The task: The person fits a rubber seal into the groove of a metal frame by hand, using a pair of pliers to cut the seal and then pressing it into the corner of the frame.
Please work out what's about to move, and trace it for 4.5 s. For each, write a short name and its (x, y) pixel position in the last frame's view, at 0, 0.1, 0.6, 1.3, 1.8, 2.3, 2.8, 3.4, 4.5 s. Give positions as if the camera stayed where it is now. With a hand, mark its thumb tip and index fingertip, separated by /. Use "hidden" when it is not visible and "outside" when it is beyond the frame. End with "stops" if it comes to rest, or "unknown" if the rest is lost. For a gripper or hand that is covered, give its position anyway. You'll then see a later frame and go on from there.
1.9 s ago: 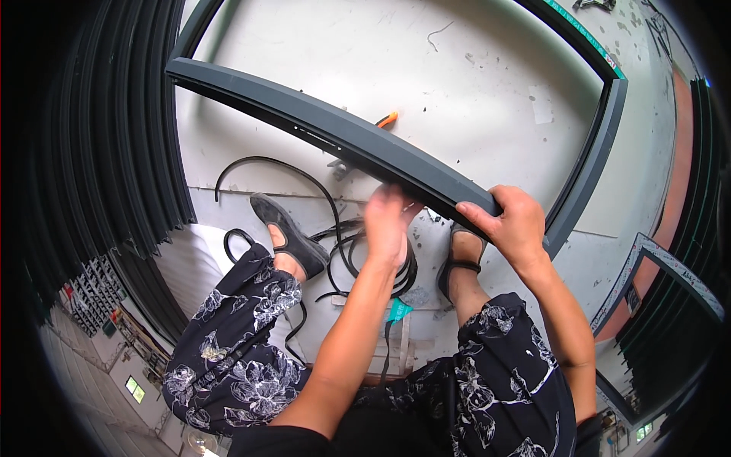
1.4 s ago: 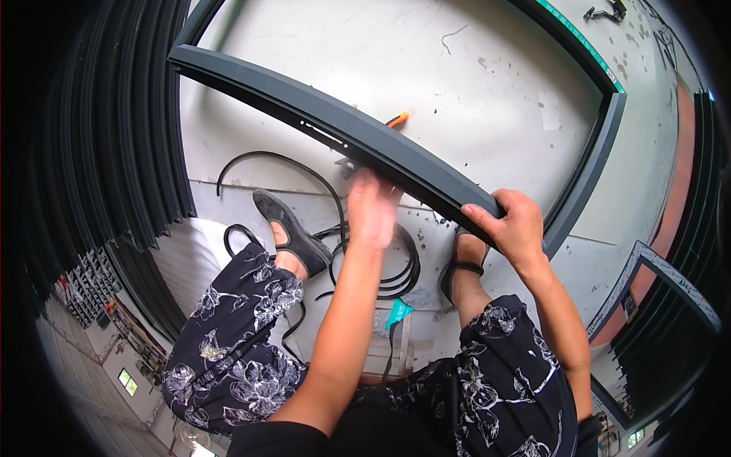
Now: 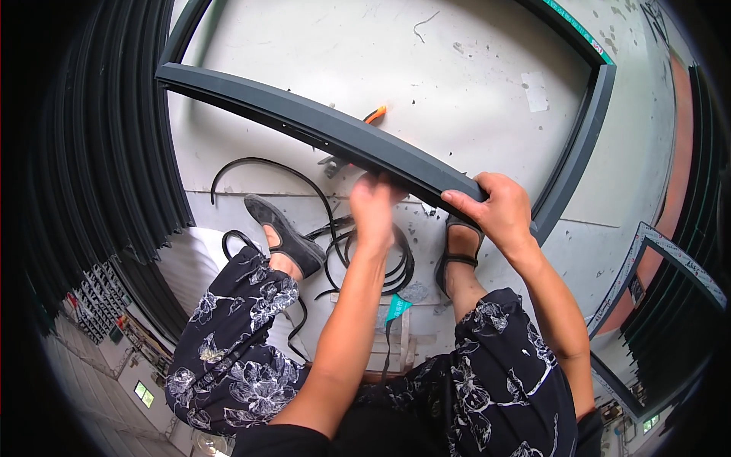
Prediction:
dark gray metal window frame: (337, 133) (339, 133) (342, 133) (347, 139) (347, 140) (336, 129) (326, 124) (319, 117) (288, 70)
left hand: (388, 174)/(392, 169) (389, 178)/(393, 173) (397, 183)/(403, 178) (411, 195)/(414, 188) (423, 201)/(424, 193) (407, 189)/(412, 191) (285, 129)/(294, 130) (248, 109)/(257, 105) (252, 176)/(246, 160)
right hand: (447, 197)/(486, 202) (448, 197)/(487, 201) (448, 198)/(486, 203) (445, 198)/(483, 203) (440, 201)/(479, 204) (448, 198)/(483, 200) (454, 198)/(488, 201) (457, 191)/(488, 191) (399, 125)/(410, 119)

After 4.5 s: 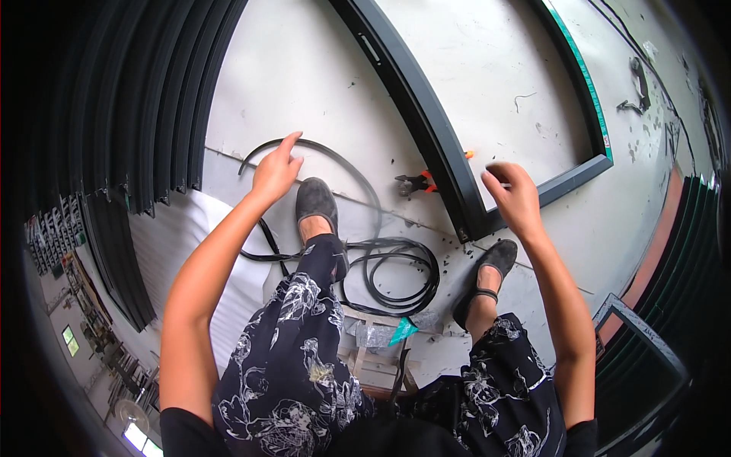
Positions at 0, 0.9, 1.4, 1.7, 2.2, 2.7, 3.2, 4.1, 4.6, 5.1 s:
long black rubber seal strip: (383, 249) (378, 246) (379, 252) (385, 244) (387, 253) (394, 254) stops
left hand: (303, 162)/(299, 141) (312, 167)/(309, 165) (318, 157)/(331, 163) (338, 153)/(344, 158) (409, 201)/(412, 201) (412, 168)/(412, 176) (426, 165)/(419, 163) (420, 167)/(409, 157) (414, 166)/(405, 155) (413, 168)/(412, 163)
right hand: (488, 176)/(492, 172) (396, 244)/(392, 228) (396, 300)/(405, 293) (451, 243)/(452, 238) (427, 254)/(413, 256) (458, 264)/(444, 273) (466, 261)/(455, 264) (459, 261)/(448, 264) unknown

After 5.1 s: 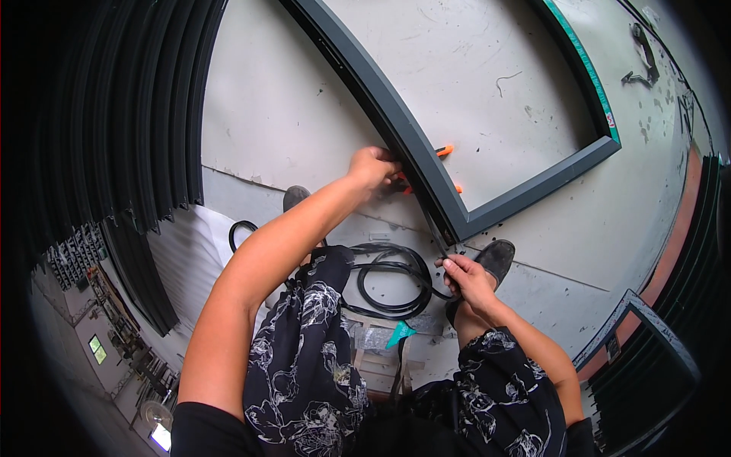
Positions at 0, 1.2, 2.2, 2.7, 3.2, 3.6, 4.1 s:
dark gray metal window frame: (372, 87) (372, 87) (372, 87) (351, 73) (315, 64) (321, 53) (357, 61)
long black rubber seal strip: (388, 257) (390, 258) (391, 257) (394, 260) (384, 287) (374, 287) (372, 279)
left hand: (397, 168)/(398, 164) (396, 157)/(390, 163) (403, 166)/(404, 164) (390, 168)/(392, 166) (352, 193)/(351, 193) (354, 199)/(347, 202) (371, 210)/(364, 210)
right hand: (447, 262)/(438, 266) (444, 256)/(436, 260) (449, 262)/(456, 265) (500, 197)/(521, 201) (474, 226)/(489, 236) (483, 238)/(491, 243) (485, 259)/(493, 264)

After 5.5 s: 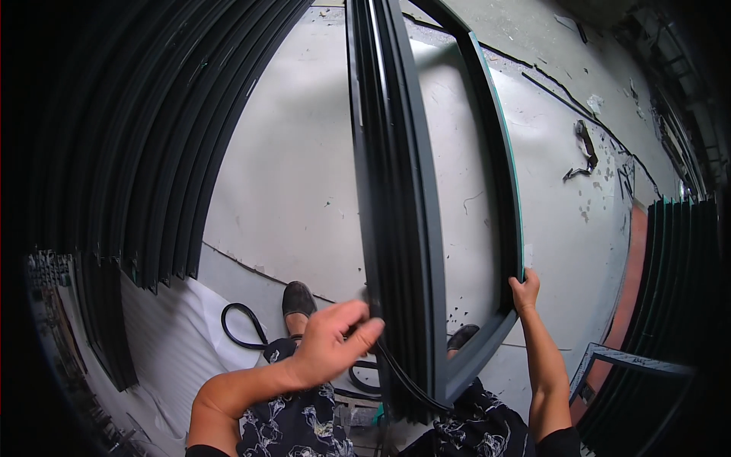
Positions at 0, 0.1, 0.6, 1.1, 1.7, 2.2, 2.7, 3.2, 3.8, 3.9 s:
dark gray metal window frame: (397, 171) (407, 170) (361, 150) (351, 153) (360, 137) (354, 142) (360, 148) stops
long black rubber seal strip: (371, 371) (380, 388) (370, 360) (372, 350) (375, 345) (371, 343) (365, 342) (360, 342) (368, 364) (368, 364)
left hand: (377, 325)/(361, 333) (386, 347)/(365, 352) (326, 255)/(328, 267) (331, 246)/(336, 249) (343, 226)/(348, 229) (340, 216)/(345, 222) (344, 227)/(352, 230) (345, 228)/(354, 231) (350, 221)/(357, 222) (351, 221)/(358, 221)
right hand: (513, 281)/(519, 274) (508, 291)/(515, 287) (500, 294)/(509, 289) (514, 299)/(529, 288) (530, 242)/(539, 238) (436, 298)/(442, 280) (413, 304)/(409, 296) (407, 298)/(401, 291) (363, 317)/(353, 317) (362, 317)/(352, 316)

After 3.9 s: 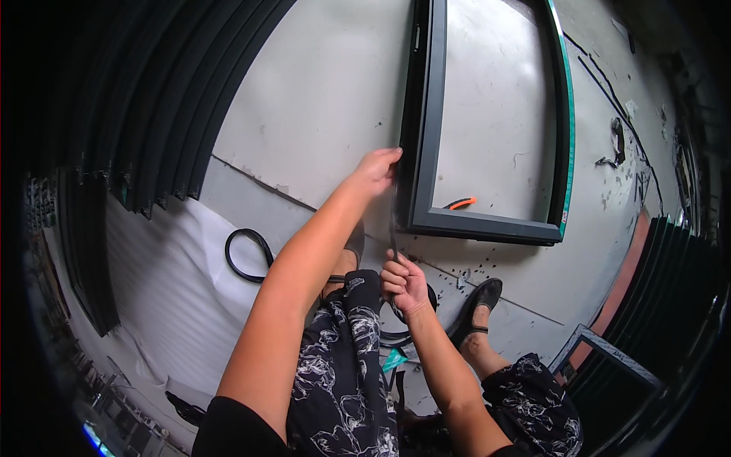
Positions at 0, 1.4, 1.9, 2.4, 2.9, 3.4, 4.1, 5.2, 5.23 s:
long black rubber seal strip: (400, 308) (402, 312) (424, 298) (420, 295) (419, 293) (420, 294) (418, 292) (406, 287) (406, 287)
orange-handled cutting pliers: (455, 206) (455, 206) (455, 206) (455, 206) (455, 206) (455, 206) (455, 206) (480, 151) (494, 143)
left hand: (400, 148)/(405, 150) (404, 179)/(403, 190) (396, 191)/(394, 200) (396, 189)/(396, 198) (399, 149)/(400, 156) (394, 205)/(394, 212) (392, 211)/(390, 216) (388, 221)/(391, 220) (388, 220)/(390, 219)
right hand: (401, 255)/(392, 254) (398, 253)/(393, 253) (393, 257)/(391, 256) (387, 255)/(388, 251) (383, 255)/(384, 251) (386, 259)/(392, 251) (380, 258)/(388, 249) (515, 160)/(515, 162) (521, 162)/(523, 164)

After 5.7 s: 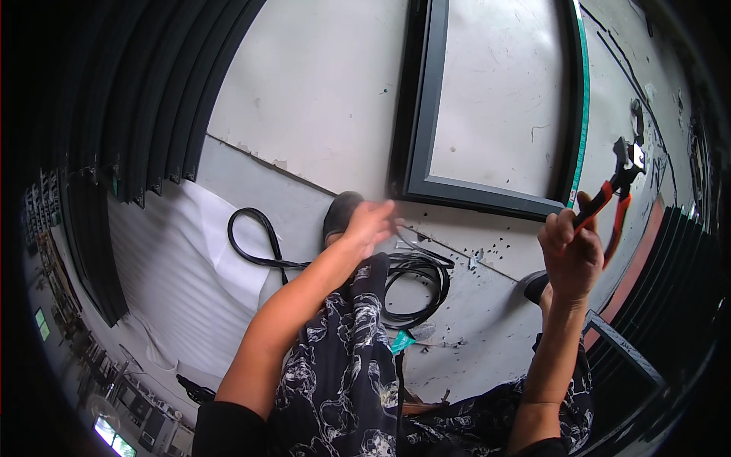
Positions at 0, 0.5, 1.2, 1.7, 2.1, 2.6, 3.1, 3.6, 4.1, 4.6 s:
long black rubber seal strip: (411, 265) (406, 265) (406, 267) (405, 267) (404, 267) (401, 266) stops
orange-handled cutting pliers: (614, 192) (486, 217) (452, 233) (445, 233) (452, 246) (414, 227) (409, 218) (412, 215) (467, 242) (465, 256)
right hand: (584, 233)/(574, 193) (477, 249)/(476, 261) (462, 248)/(467, 234) (455, 240)/(459, 226) (464, 246)/(466, 233) (415, 240)/(411, 234) (412, 232)/(413, 224) (416, 226)/(419, 219) (466, 252)/(475, 245) (406, 226)/(412, 222)

